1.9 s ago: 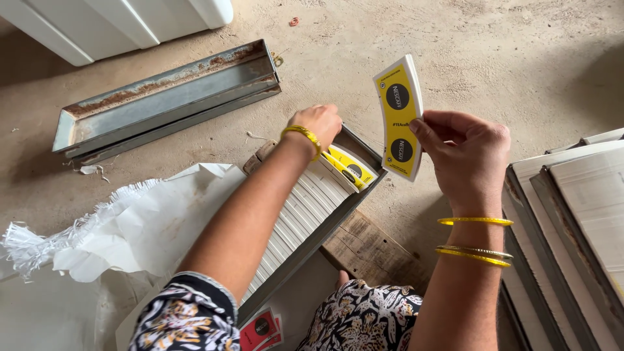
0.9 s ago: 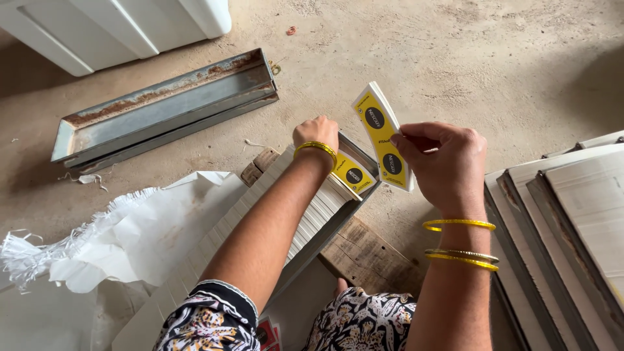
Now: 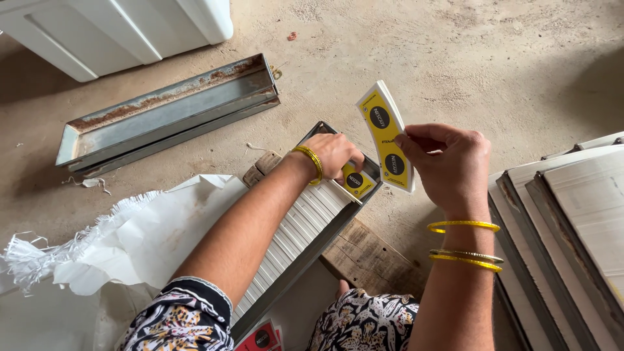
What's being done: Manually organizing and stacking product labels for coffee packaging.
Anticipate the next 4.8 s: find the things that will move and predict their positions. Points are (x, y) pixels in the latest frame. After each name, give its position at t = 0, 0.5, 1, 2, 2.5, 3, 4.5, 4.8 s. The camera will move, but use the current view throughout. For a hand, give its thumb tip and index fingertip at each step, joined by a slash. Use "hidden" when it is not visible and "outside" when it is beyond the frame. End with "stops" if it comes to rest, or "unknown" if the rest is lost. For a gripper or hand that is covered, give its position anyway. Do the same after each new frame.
stack of yellow Nescafe labels: (387, 138) (388, 135) (390, 133) (389, 134) (387, 135) (381, 147) (339, 183) (338, 183)
left hand: (343, 181)/(360, 170) (324, 137)/(325, 140) (324, 136)/(321, 145) (337, 173)/(356, 156) (340, 176)/(358, 162) (355, 175)/(337, 176) (347, 204)/(341, 200) (346, 208)/(342, 200)
right hand: (400, 140)/(407, 130) (402, 136)/(409, 126) (402, 135)/(409, 126) (401, 136)/(408, 127) (399, 136)/(406, 127) (392, 144)/(396, 133) (356, 200)/(359, 179) (364, 190)/(369, 184)

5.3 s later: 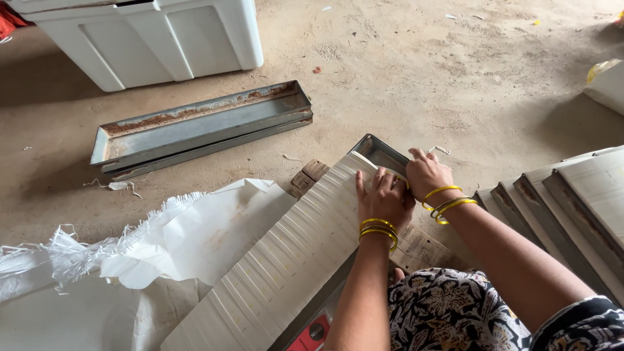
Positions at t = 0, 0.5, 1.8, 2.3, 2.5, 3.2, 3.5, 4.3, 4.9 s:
left hand: (409, 192)/(402, 187) (405, 189)/(401, 183) (407, 187)/(401, 184) (406, 193)/(403, 183) (407, 192)/(404, 182) (416, 193)/(398, 155) (416, 186)/(394, 150) (407, 183)/(373, 149) (423, 188)/(381, 152)
right hand: (413, 180)/(411, 173) (408, 189)/(407, 186) (408, 190)/(407, 182) (404, 177)/(401, 174) (406, 172)/(406, 174) (401, 165)/(392, 165) (398, 169)/(390, 163) (395, 175)/(380, 163) (403, 175)/(382, 164)

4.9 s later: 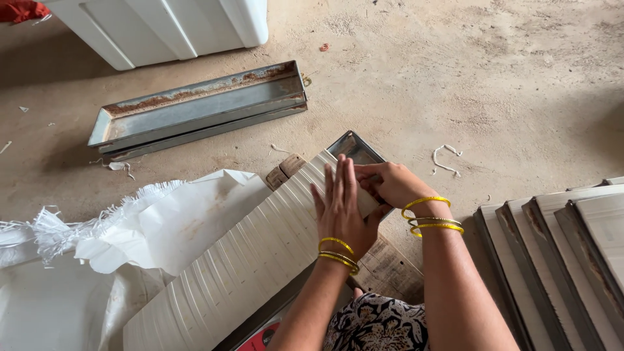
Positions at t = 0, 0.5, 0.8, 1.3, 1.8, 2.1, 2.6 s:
left hand: (386, 205)/(341, 161) (340, 193)/(308, 166) (347, 181)/(328, 153) (344, 179)/(328, 157) outside outside (263, 349)/(268, 338)
right hand: (373, 185)/(353, 170) (375, 205)/(343, 169) (378, 206)/(341, 166) (381, 205)/(344, 170) (377, 182)/(363, 171) (375, 158)/(369, 152) (389, 171)/(380, 150)

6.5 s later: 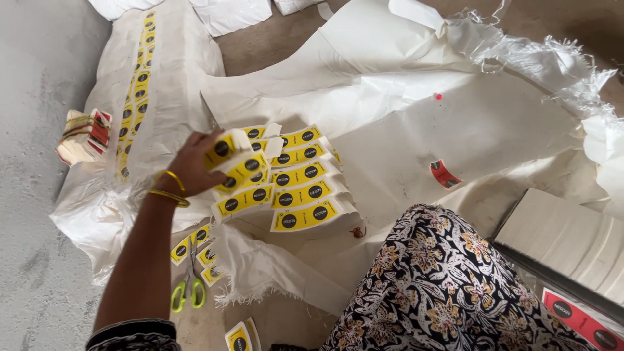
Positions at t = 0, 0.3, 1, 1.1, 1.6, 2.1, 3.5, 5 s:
stack of yellow Nescafe labels: (234, 160) (255, 164) (457, 302) (447, 293) (453, 286) (449, 304) (412, 232) (428, 250)
left hand: (223, 181)/(223, 132) (226, 179)/(228, 119) (454, 341)/(475, 260) (429, 298)/(418, 238) (440, 273)/(435, 268) (429, 280)/(435, 275) (366, 228)/(377, 207) (428, 218)/(428, 201)

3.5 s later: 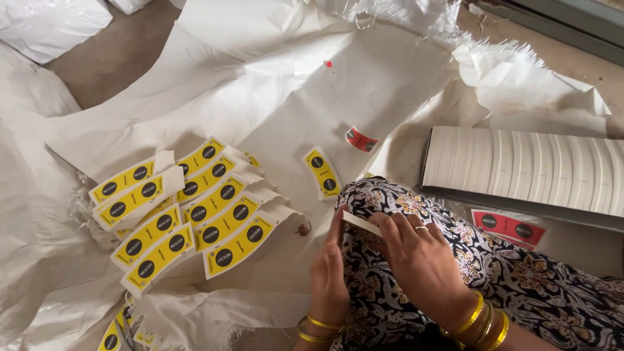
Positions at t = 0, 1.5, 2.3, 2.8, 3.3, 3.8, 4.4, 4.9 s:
stack of yellow Nescafe labels: (363, 224) (383, 235) (391, 232) outside outside outside outside outside
left hand: (315, 241)/(319, 209) (373, 205)/(368, 184) (375, 226)/(373, 214) outside outside outside outside outside
right hand: (383, 242)/(380, 217) (386, 243)/(390, 224) (423, 250)/(428, 229) outside outside outside outside outside

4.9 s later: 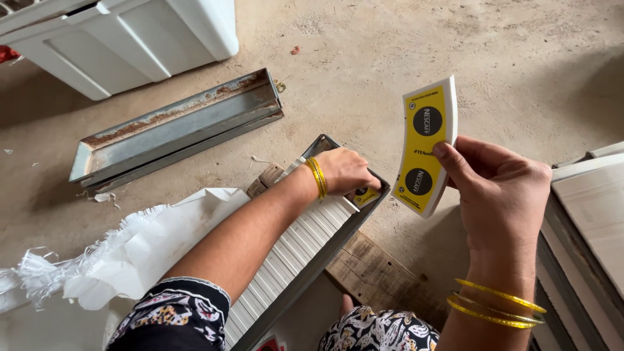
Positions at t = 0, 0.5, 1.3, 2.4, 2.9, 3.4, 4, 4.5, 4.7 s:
stack of yellow Nescafe labels: (425, 148) (424, 148) (429, 151) (422, 151) (417, 154) (416, 157) (408, 157) stops
left hand: (359, 192)/(371, 190) (317, 148)/(319, 149) (321, 163)/(319, 163) (353, 200)/(366, 183) (366, 196)/(371, 200) (364, 200)/(373, 200) (361, 189)/(356, 177) (350, 162)/(344, 163) (325, 154)/(324, 157)
right hand: (441, 147)/(452, 136) (439, 147)/(449, 137) (444, 149)/(453, 139) (437, 150)/(446, 141) (431, 151)/(440, 143) (429, 155)/(436, 146) (420, 156)/(427, 147) (424, 157)/(433, 148) (424, 153)/(432, 145)

